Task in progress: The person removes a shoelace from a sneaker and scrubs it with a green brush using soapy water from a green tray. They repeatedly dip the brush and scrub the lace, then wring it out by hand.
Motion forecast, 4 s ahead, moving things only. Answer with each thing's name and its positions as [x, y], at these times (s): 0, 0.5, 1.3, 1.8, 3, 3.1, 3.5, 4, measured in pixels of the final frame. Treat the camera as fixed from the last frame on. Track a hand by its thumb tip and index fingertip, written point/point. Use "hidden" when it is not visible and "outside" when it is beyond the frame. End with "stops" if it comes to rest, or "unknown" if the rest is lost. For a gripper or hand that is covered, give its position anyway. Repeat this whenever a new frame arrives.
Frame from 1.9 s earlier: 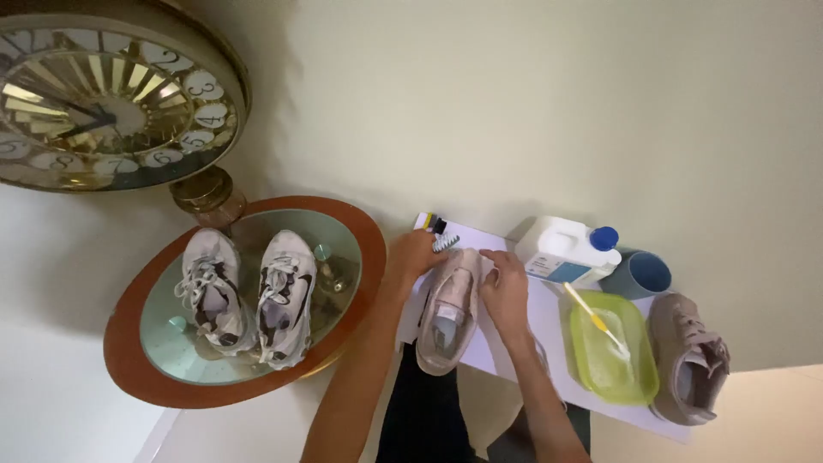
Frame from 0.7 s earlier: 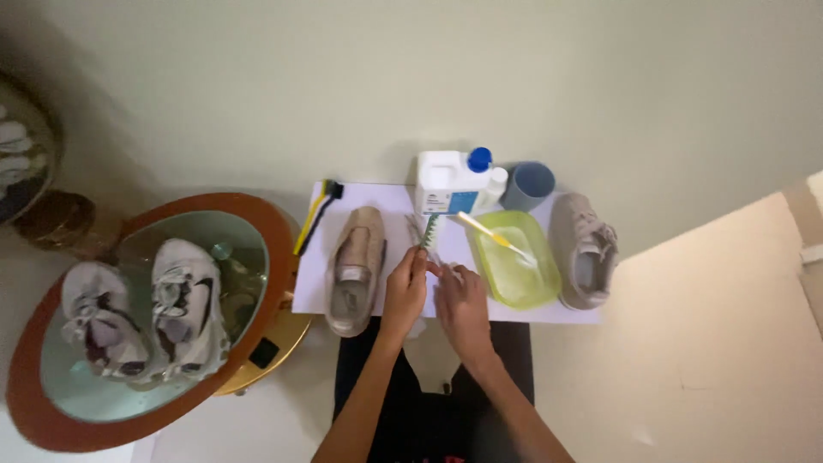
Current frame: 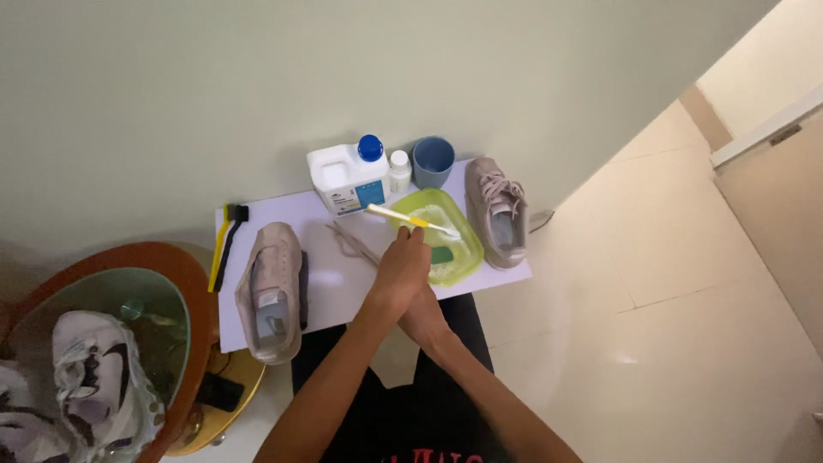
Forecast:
green scrubbing brush: [436, 256] [440, 258] [428, 253] [426, 244] [410, 234] [410, 245] [408, 242] [411, 238]
pale pink shoelace: [360, 248] [364, 254] [357, 246] [353, 247] [349, 239] stops
left hand: [421, 258]/[422, 241] [424, 263]/[425, 261] [417, 262]/[417, 258] [414, 256]/[418, 240] [395, 252]/[402, 233] stops
right hand: [392, 291]/[392, 289] [399, 288]/[398, 282] [401, 282]/[394, 272] [396, 287]/[388, 278] stops

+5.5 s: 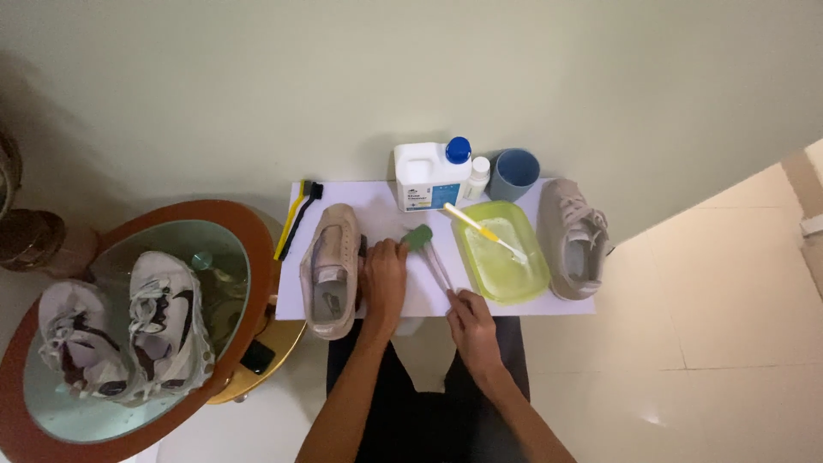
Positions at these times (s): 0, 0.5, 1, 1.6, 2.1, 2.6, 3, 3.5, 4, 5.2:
green scrubbing brush: [413, 240] [437, 286] [403, 219] [413, 240] [442, 273] [411, 226] [445, 287] [400, 218] [429, 271] [397, 219]
pale pink shoelace: [438, 271] [439, 262] [436, 272] [437, 272] [435, 258] [436, 269] [432, 260] [434, 268] [425, 254] [431, 267]
left hand: [403, 240]/[399, 258] [445, 288]/[422, 293] [395, 226]/[393, 243] [407, 237]/[396, 253] [447, 282]/[423, 282] [407, 233]/[399, 248] [442, 288]/[422, 300] [388, 226]/[390, 241] [415, 266]/[408, 280] [397, 231]/[391, 244]

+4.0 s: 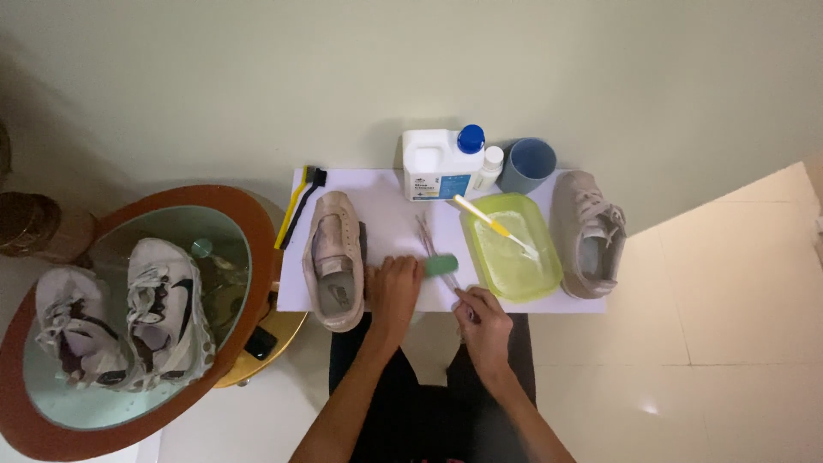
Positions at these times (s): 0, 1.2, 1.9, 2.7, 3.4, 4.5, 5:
green scrubbing brush: [435, 266] [403, 212] [413, 227] [426, 242] [439, 271] [414, 225] [447, 279]
pale pink shoelace: [431, 248] [437, 262] [443, 262] [444, 268] [436, 252] [441, 261] [442, 249]
left hand: [420, 260]/[412, 275] [403, 225]/[396, 237] [407, 232]/[399, 242] [424, 251]/[408, 261] [429, 276]/[419, 284] [404, 237]/[401, 247] [434, 282]/[425, 291]

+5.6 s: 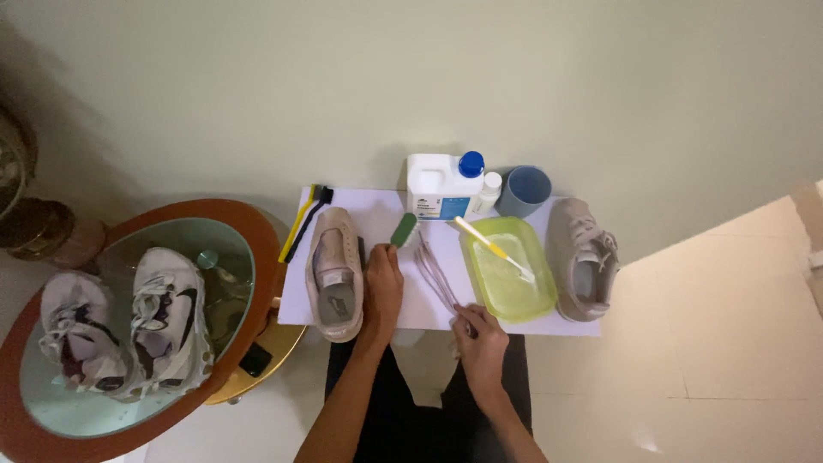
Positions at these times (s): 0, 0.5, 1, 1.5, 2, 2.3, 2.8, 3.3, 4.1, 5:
green scrubbing brush: [401, 234] [425, 264] [417, 250] [409, 244] [442, 300] [415, 259] [446, 302] [404, 240] [440, 296] [433, 300]
left hand: [392, 249]/[392, 255] [416, 269]/[406, 279] [403, 255]/[402, 268] [398, 250]/[395, 266] [428, 300]/[419, 314] [400, 266]/[398, 277] [430, 301]/[421, 315] [393, 249]/[392, 263] [433, 303]/[418, 314] [428, 310]/[415, 308]

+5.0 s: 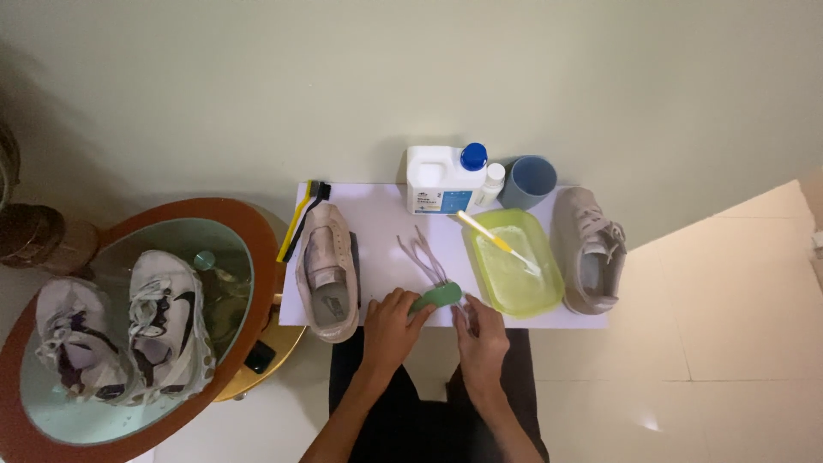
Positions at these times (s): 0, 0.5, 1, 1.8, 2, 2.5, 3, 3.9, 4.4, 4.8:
green scrubbing brush: [437, 297] [413, 243] [448, 291] [440, 263] [445, 293] [407, 230] [432, 273] [420, 255] [432, 261] [412, 245]
pale pink shoelace: [431, 265] [439, 275] [430, 264] [444, 281] [434, 263] [440, 269] [434, 260] [441, 280] [442, 280] [439, 274]
left hand: [432, 307]/[419, 305] [401, 257]/[400, 250] [436, 299]/[438, 290] [427, 272]/[426, 273] [435, 298]/[432, 295] [396, 247]/[397, 238] [407, 285]/[417, 275] [399, 271]/[405, 266] [414, 275]/[417, 285] [395, 261]/[399, 249]
right hand: [456, 312]/[468, 296] [456, 311]/[458, 305] stops

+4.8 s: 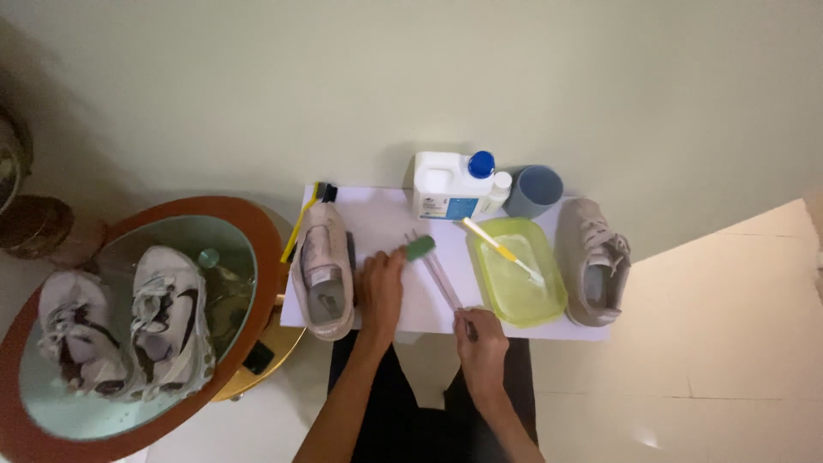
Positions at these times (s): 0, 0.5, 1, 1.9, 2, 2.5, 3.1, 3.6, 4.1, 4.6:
green scrubbing brush: [415, 250] [446, 306] [411, 244] [435, 288] [431, 282] [401, 227] [433, 267] [402, 244] [387, 277] [381, 283]
pale pink shoelace: [441, 279] [435, 268] [441, 277] [431, 266] [432, 264] [439, 271] [444, 283] [435, 273] [419, 270] [419, 264]
left hand: [397, 265]/[401, 254] [426, 308]/[436, 299] [387, 258]/[398, 245] [429, 278]/[419, 278] [421, 265]/[416, 269] [383, 218]/[382, 227] [433, 275]/[425, 255] [389, 253]/[396, 247] [369, 283]/[399, 296] [365, 291]/[393, 299]
right hand: [458, 317]/[459, 314] [461, 319]/[461, 321] [458, 316]/[461, 314] [458, 314]/[460, 315] [457, 314]/[461, 317] [457, 315]/[459, 317] [457, 315]/[459, 315] [451, 318]/[456, 307] [422, 253]/[433, 248] [427, 247]/[432, 248]

